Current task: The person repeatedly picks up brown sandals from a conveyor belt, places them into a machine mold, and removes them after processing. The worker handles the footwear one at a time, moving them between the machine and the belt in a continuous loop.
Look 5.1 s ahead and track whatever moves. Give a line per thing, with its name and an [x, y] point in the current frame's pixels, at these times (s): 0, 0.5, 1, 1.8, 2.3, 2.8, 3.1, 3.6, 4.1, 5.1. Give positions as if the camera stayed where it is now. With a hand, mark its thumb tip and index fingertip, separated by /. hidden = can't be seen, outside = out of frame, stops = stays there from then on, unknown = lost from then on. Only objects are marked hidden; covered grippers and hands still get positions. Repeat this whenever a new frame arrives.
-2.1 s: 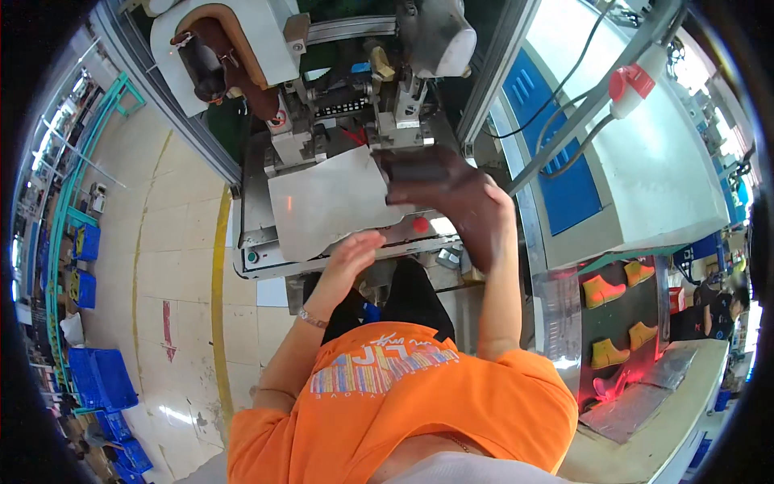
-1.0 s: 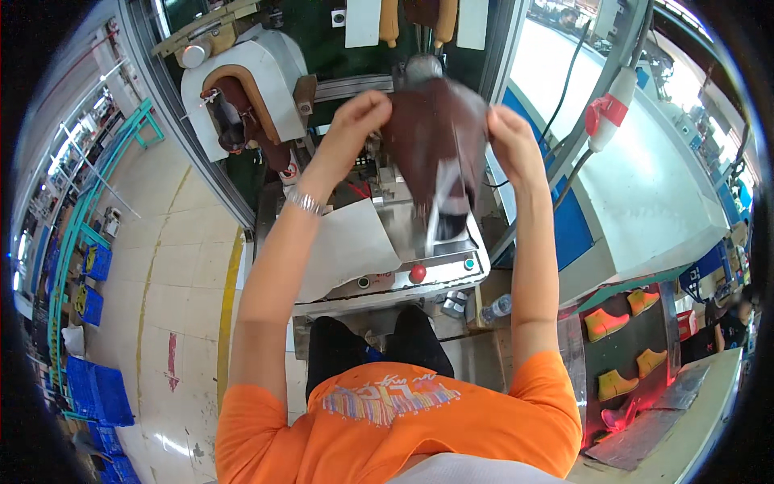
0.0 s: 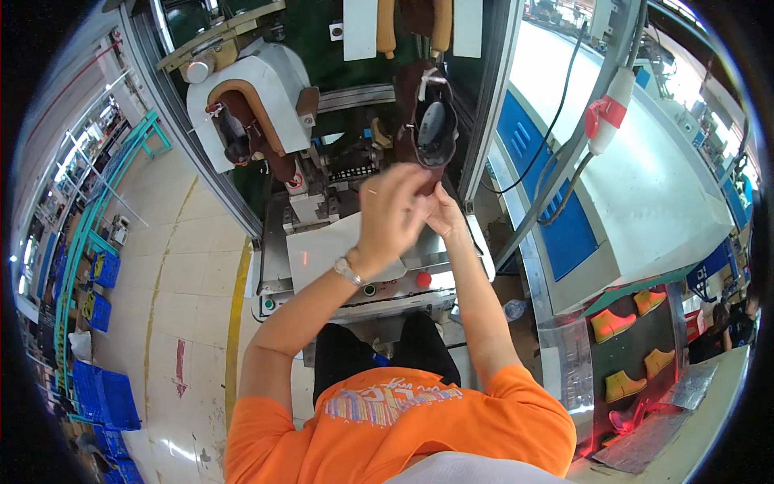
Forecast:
brown leather boot upper: [252, 133] [252, 133] [252, 133] [252, 133] [252, 133] [252, 133] [252, 133] [252, 133] [250, 128] [381, 230]
left hand: [420, 197]/[415, 168] [438, 203]/[450, 164] [431, 213]/[444, 173] [437, 203]/[443, 171] [430, 241]/[437, 196] [346, 297]/[343, 273] [326, 301]/[322, 280] [284, 285]/[278, 267] [241, 265]/[231, 249] [325, 260]/[339, 228]
right hand: [438, 183]/[422, 175] [421, 174]/[417, 167] [420, 176]/[411, 174] [425, 169]/[415, 169] [452, 191]/[452, 188] [481, 268]/[496, 262] [480, 274]/[498, 264] [268, 133]/[262, 117] [250, 91]/[239, 88] [431, 166]/[424, 144]

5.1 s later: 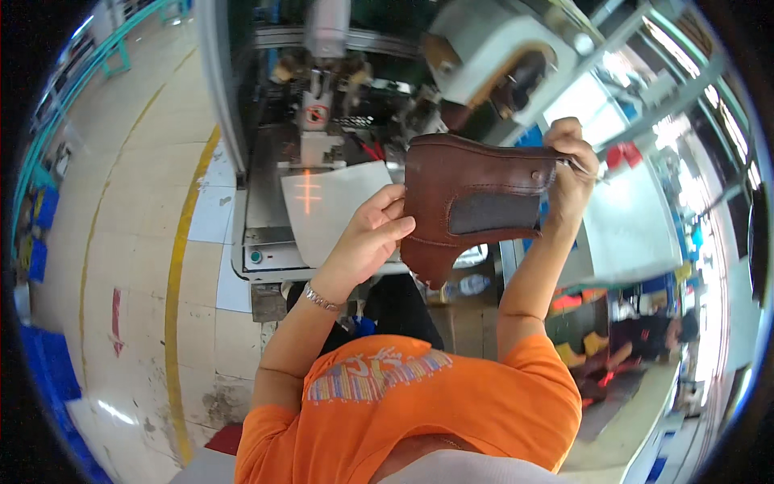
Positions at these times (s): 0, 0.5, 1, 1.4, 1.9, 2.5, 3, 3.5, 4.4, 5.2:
brown leather boot upper: [466, 200] [485, 307] [543, 340] [594, 324] [581, 320] stops
white sheet with shiny gold back: [333, 208] [333, 208] [333, 208] [333, 208] [333, 208] [333, 208] [355, 208] [422, 231] [396, 166] [337, 250]
left hand: [414, 222]/[423, 188] [481, 274]/[483, 269] [483, 312]/[487, 316] [411, 273]/[419, 272] [448, 433]/[457, 430] [391, 269]/[390, 248] [331, 248]/[312, 226] [234, 240]/[223, 238] [246, 238]/[233, 236] [244, 236]/[232, 238]
right hand: [546, 163]/[554, 146] [534, 294]/[560, 266] [555, 348]/[556, 340] [590, 334]/[592, 334] [482, 286]/[482, 279] [480, 238]/[486, 233] [392, 230]/[376, 234] [455, 219]/[455, 200] [331, 205]/[334, 200] [358, 199]/[350, 192]

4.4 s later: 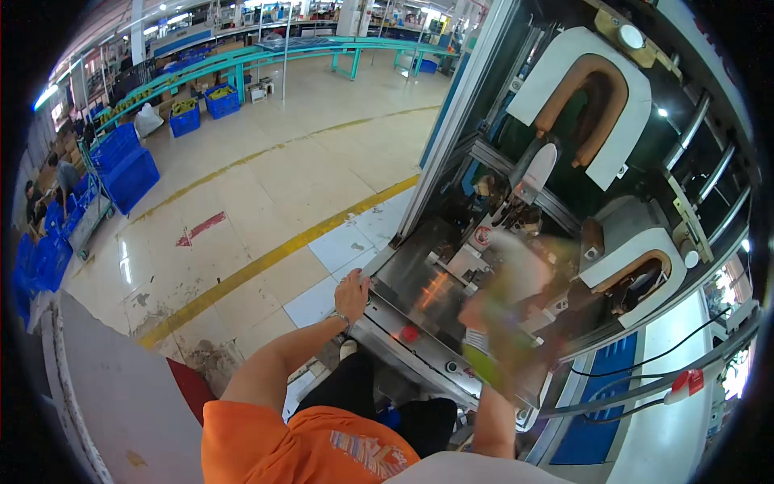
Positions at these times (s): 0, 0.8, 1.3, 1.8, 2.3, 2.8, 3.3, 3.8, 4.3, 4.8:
brown leather boot upper: [623, 288] [623, 288] [623, 288] [623, 288] [623, 288] [623, 288] [621, 307] [544, 363] outside outside
white sheet with shiny gold back: [514, 309] [428, 342] [577, 389] [457, 349] [441, 315] stops
left hand: [365, 281]/[355, 272] [363, 279]/[353, 272] [364, 279]/[355, 272] [359, 276]/[352, 270] [349, 275]/[341, 267] [358, 301]/[360, 291] [534, 397]/[556, 360] [511, 394]/[522, 391] [473, 459]/[458, 458] [467, 422]/[467, 426]
right hand: [451, 305]/[454, 304] [471, 316]/[468, 307] [511, 352]/[507, 348] [488, 363]/[485, 361] [427, 365]/[410, 372] [628, 405]/[631, 400] [647, 344]/[654, 335] [580, 444]/[613, 432] outside outside

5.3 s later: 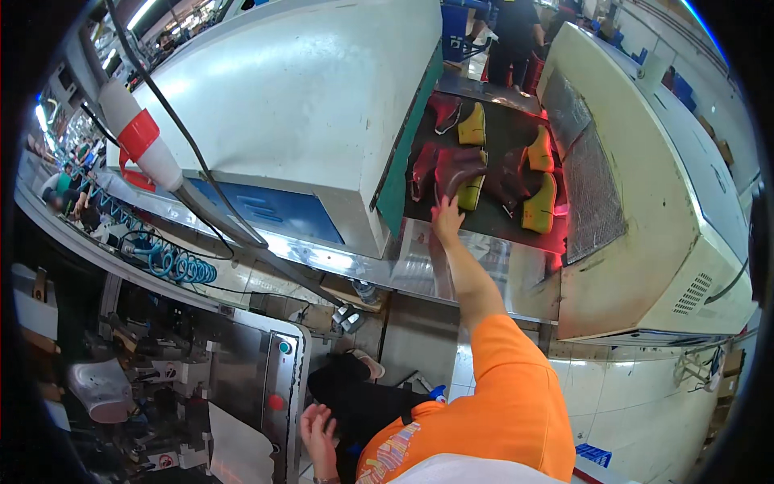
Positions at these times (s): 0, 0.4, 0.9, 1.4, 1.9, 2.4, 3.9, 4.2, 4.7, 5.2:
brown leather boot upper: [457, 169] [457, 194] [253, 458] outside hidden hidden hidden hidden hidden hidden
left hand: [319, 417]/[315, 408] [350, 403]/[343, 386] [263, 399]/[277, 389] [216, 463]/[218, 449] outside unknown
right hand: [439, 207]/[446, 195] [491, 175]/[480, 167] [403, 405]/[359, 413] [306, 412]/[297, 403] [207, 475]/[204, 472] [111, 474]/[108, 472] [155, 452]/[155, 458] [150, 434]/[150, 439] stops

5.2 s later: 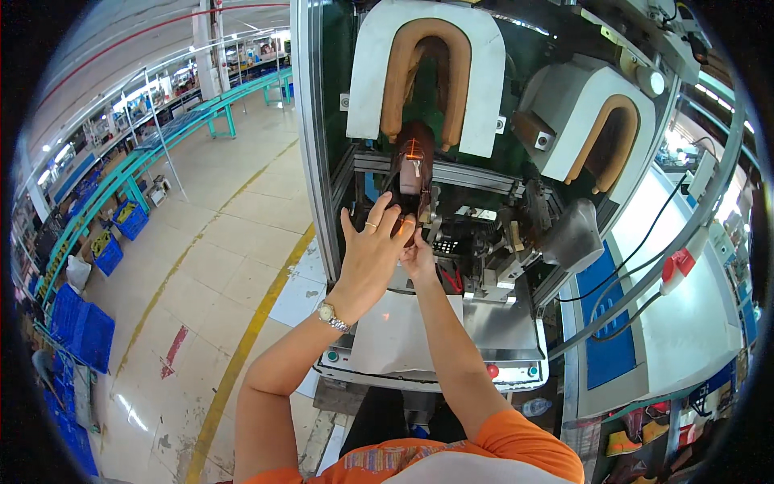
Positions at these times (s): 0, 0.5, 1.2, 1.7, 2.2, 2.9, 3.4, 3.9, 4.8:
brown leather boot upper: [412, 169] [419, 185] [416, 194] stops
brown leather boot upper: [625, 473] [625, 473] [625, 473] [625, 473] [625, 473] [624, 464] [631, 461] [643, 443] [556, 384]
left hand: [390, 246]/[408, 223] [388, 252]/[398, 228] [303, 343]/[300, 330] [296, 330]/[302, 336] [324, 339]/[324, 342] [295, 331]/[302, 334] [300, 334]/[309, 343] [325, 362]/[341, 374] [553, 353]/[553, 355]
right hand: [420, 228]/[410, 225] [419, 244]/[414, 243] [533, 413]/[526, 416] [589, 479]/[593, 480] [598, 476]/[600, 476] [589, 478]/[594, 478] [616, 475]/[616, 474] [663, 450]/[665, 445] [614, 396]/[609, 380]

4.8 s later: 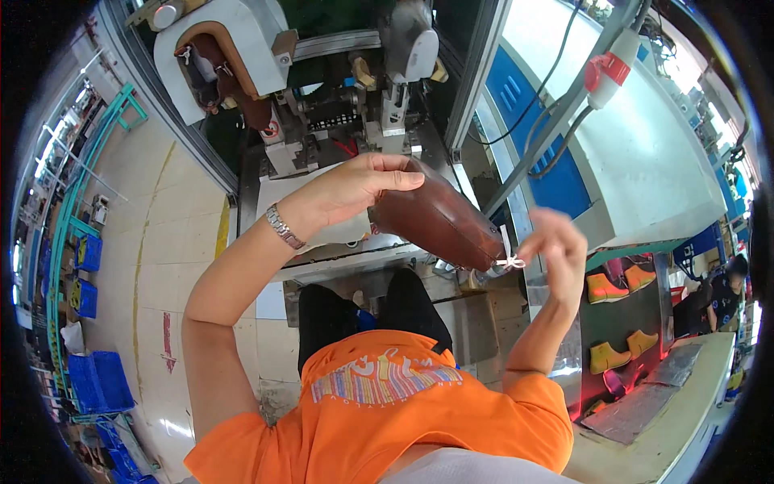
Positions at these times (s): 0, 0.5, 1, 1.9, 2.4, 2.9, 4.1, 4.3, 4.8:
brown leather boot upper: [435, 218] [416, 239] [416, 56] [415, 50] [418, 52] [415, 52] [408, 50] [422, 51] [416, 53]
left hand: [420, 178]/[432, 184] [394, 201]/[398, 192] [374, 19]/[372, 11] [428, 130]/[433, 93] [436, 148]/[443, 103] [423, 152]/[435, 109] [403, 152]/[424, 108] [410, 155]/[429, 109] [369, 220]/[372, 193]
right hand: [545, 231]/[533, 209] [455, 182]/[450, 175] [460, 17]/[454, 17] [436, 119]/[414, 115] [431, 127]/[415, 121] [417, 123]/[404, 115] [414, 109]/[401, 109] [416, 116]/[404, 116] [471, 212]/[490, 202]

